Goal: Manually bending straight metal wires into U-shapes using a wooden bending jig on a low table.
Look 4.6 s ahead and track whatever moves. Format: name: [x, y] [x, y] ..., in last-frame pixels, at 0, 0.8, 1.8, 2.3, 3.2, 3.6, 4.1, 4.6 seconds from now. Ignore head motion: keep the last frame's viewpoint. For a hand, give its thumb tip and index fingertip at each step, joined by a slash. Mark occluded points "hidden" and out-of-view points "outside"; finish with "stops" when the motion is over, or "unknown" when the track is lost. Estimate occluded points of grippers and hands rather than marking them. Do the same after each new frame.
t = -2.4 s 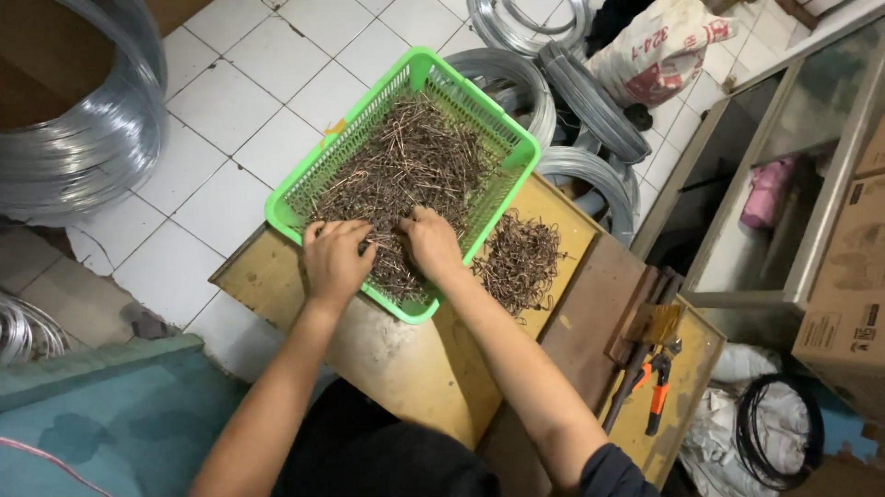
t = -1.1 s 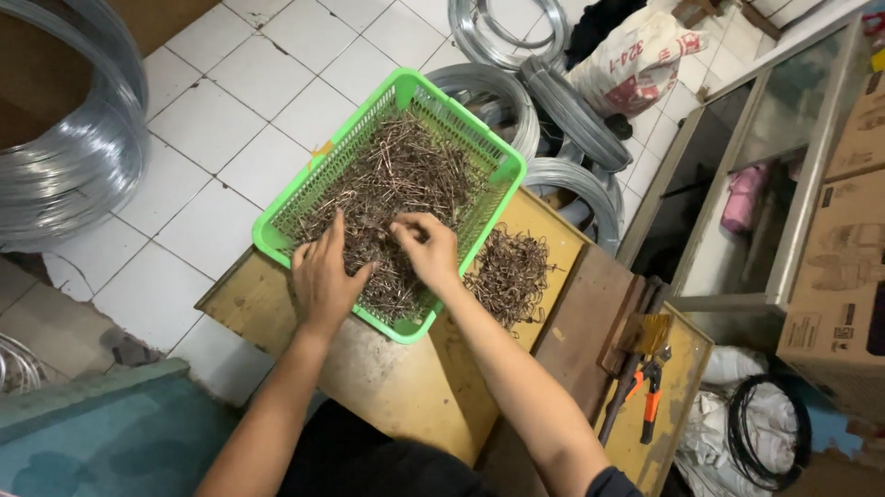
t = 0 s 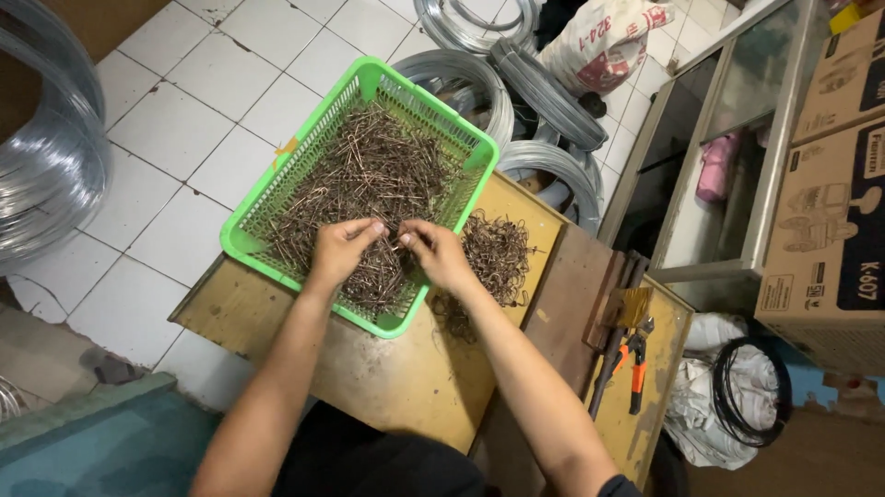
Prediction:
copper-colored wire piece: [391, 236] [395, 228] [496, 265] [580, 312] [602, 313] [610, 314] [618, 312] [620, 317]
metal lever of bending jig: [604, 373] [604, 373] [604, 373] [604, 373] [603, 412] [644, 409] [646, 409] [631, 404]
left hand: [383, 225]/[379, 219] [394, 249]/[341, 205] [482, 267]/[489, 263] [564, 307]/[566, 304] [588, 310]/[589, 309] [593, 311]/[595, 309] [607, 311]/[606, 309] [614, 314]/[614, 313]
right hand: [404, 236]/[398, 226] [410, 217]/[412, 210] [514, 267]/[508, 265] [588, 337]/[592, 330] [593, 416]/[603, 427] [634, 417]/[645, 430] [634, 422]/[644, 437] [618, 416]/[629, 433]

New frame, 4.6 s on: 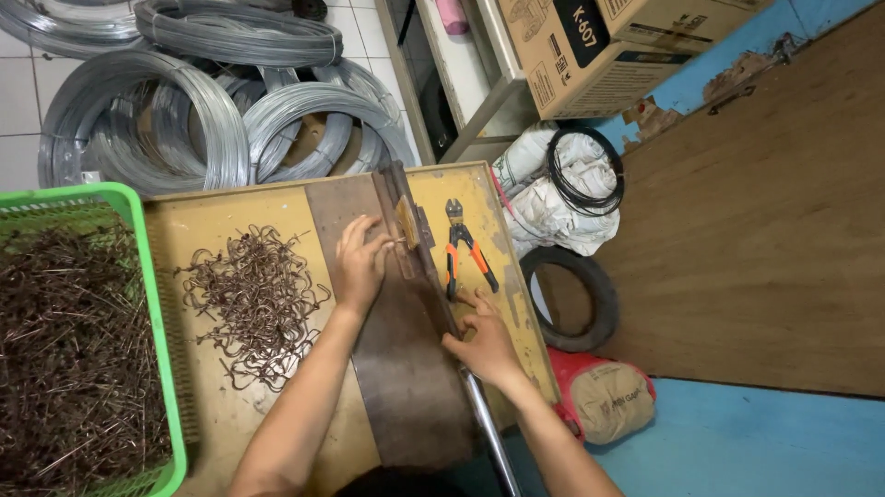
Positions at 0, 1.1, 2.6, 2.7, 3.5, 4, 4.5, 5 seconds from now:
right hand: [444, 342]/[462, 347] [450, 336]/[470, 338] [444, 342]/[460, 343] [442, 343]/[456, 344] [457, 315]/[437, 370] [451, 313]/[450, 367] [449, 317]/[448, 369] [445, 317]/[446, 364]

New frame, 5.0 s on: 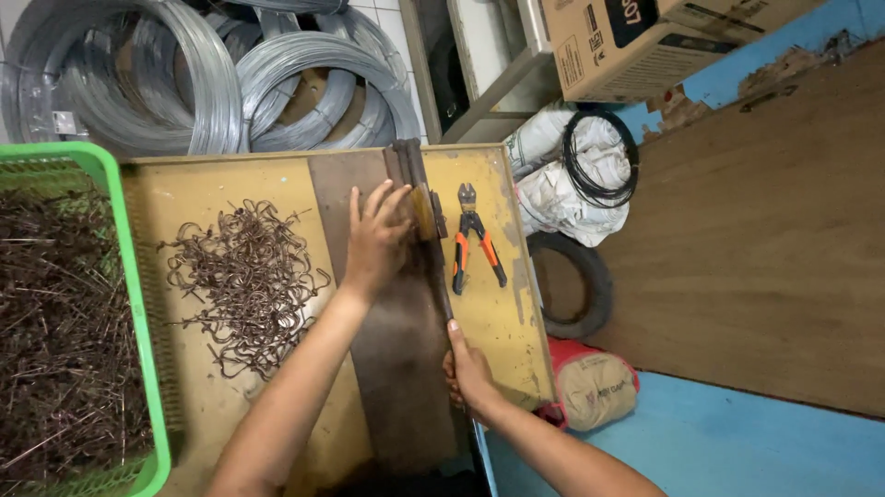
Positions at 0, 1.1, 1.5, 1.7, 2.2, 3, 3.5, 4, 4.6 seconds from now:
copper-colored wire piece: hidden hidden hidden hidden hidden [415, 233] [413, 234] [413, 240] [420, 277]
metal lever of bending jig: [447, 312] [449, 315] [449, 316] [448, 315] [449, 317] [449, 327] [451, 331] [470, 337] [470, 337]
left hand: [405, 233]/[419, 230] [412, 229]/[411, 229] [406, 225]/[412, 226] [410, 224]/[411, 228] [415, 230]/[413, 231] [412, 235]/[411, 232] [408, 236]/[408, 231] [410, 241]/[409, 237] [416, 279]/[415, 274]
right hand: [455, 322]/[452, 371] [454, 322]/[449, 373] [455, 322]/[451, 369] [455, 324]/[452, 369] [453, 322]/[448, 369] [439, 355]/[457, 347] [445, 354]/[463, 354] [464, 357]/[479, 358] [463, 354]/[477, 352]

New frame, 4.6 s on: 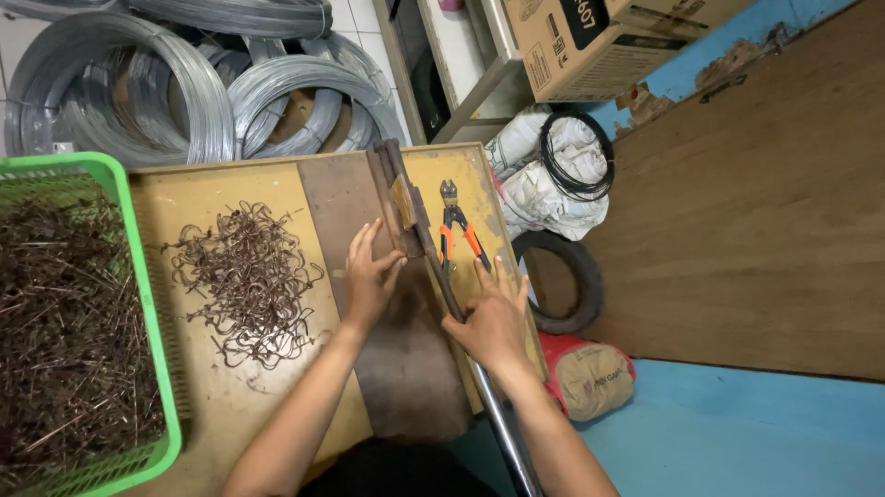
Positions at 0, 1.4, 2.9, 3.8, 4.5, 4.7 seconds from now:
copper-colored wire piece: [408, 260] [319, 338] [306, 344] hidden hidden hidden
copper-colored wire piece: hidden hidden hidden hidden [5, 410] [89, 372]
metal lever of bending jig: [455, 306] [430, 300] stops
left hand: [404, 261]/[403, 256] [309, 357]/[306, 351] [295, 349]/[293, 337] outside outside [79, 409]/[36, 398]
right hand: [449, 321]/[463, 320] [329, 325]/[330, 314] [306, 296]/[304, 290] [54, 434]/[56, 422] [1, 397]/[8, 375] [116, 338]/[127, 325]

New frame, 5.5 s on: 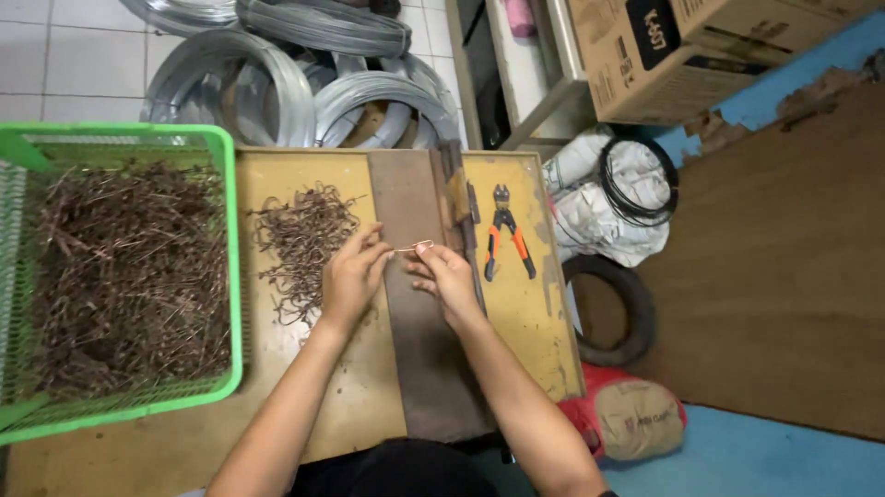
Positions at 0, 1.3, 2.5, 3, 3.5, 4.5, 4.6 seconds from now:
copper-colored wire piece: [412, 247] [441, 211] [463, 205] stops
metal lever of bending jig: [476, 283] [498, 285] [485, 286] [482, 289] [484, 285] stops
left hand: [390, 254]/[391, 250] [427, 216]/[425, 213] [445, 208]/[443, 204] stops
right hand: [417, 247]/[417, 250] [486, 298]/[503, 308] [471, 306]/[489, 316] [469, 299]/[473, 319] [496, 273]/[459, 322] [487, 278]/[481, 324] [485, 280]/[480, 325]

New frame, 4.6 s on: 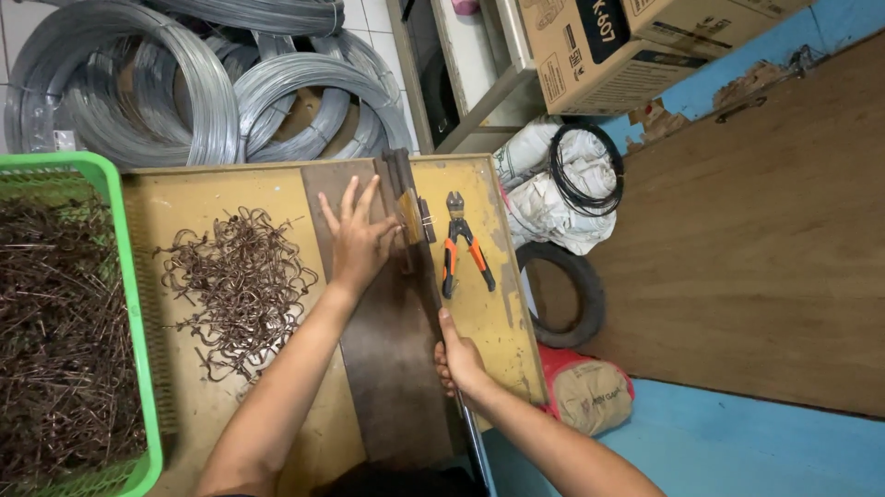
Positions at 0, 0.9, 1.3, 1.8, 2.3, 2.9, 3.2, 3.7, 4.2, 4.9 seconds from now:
metal lever of bending jig: [440, 312] [435, 309] [437, 312] [436, 311] [440, 314] [438, 311] [439, 312] [438, 311] [437, 322] [456, 322]
right hand: [444, 309]/[441, 358] [437, 316]/[431, 362] [440, 315]/[436, 360] [439, 313]/[434, 358] [442, 312]/[436, 358] [442, 314]/[437, 358] [441, 313]/[438, 358] [442, 312]/[438, 358] [423, 355]/[435, 353] [452, 348]/[468, 354]

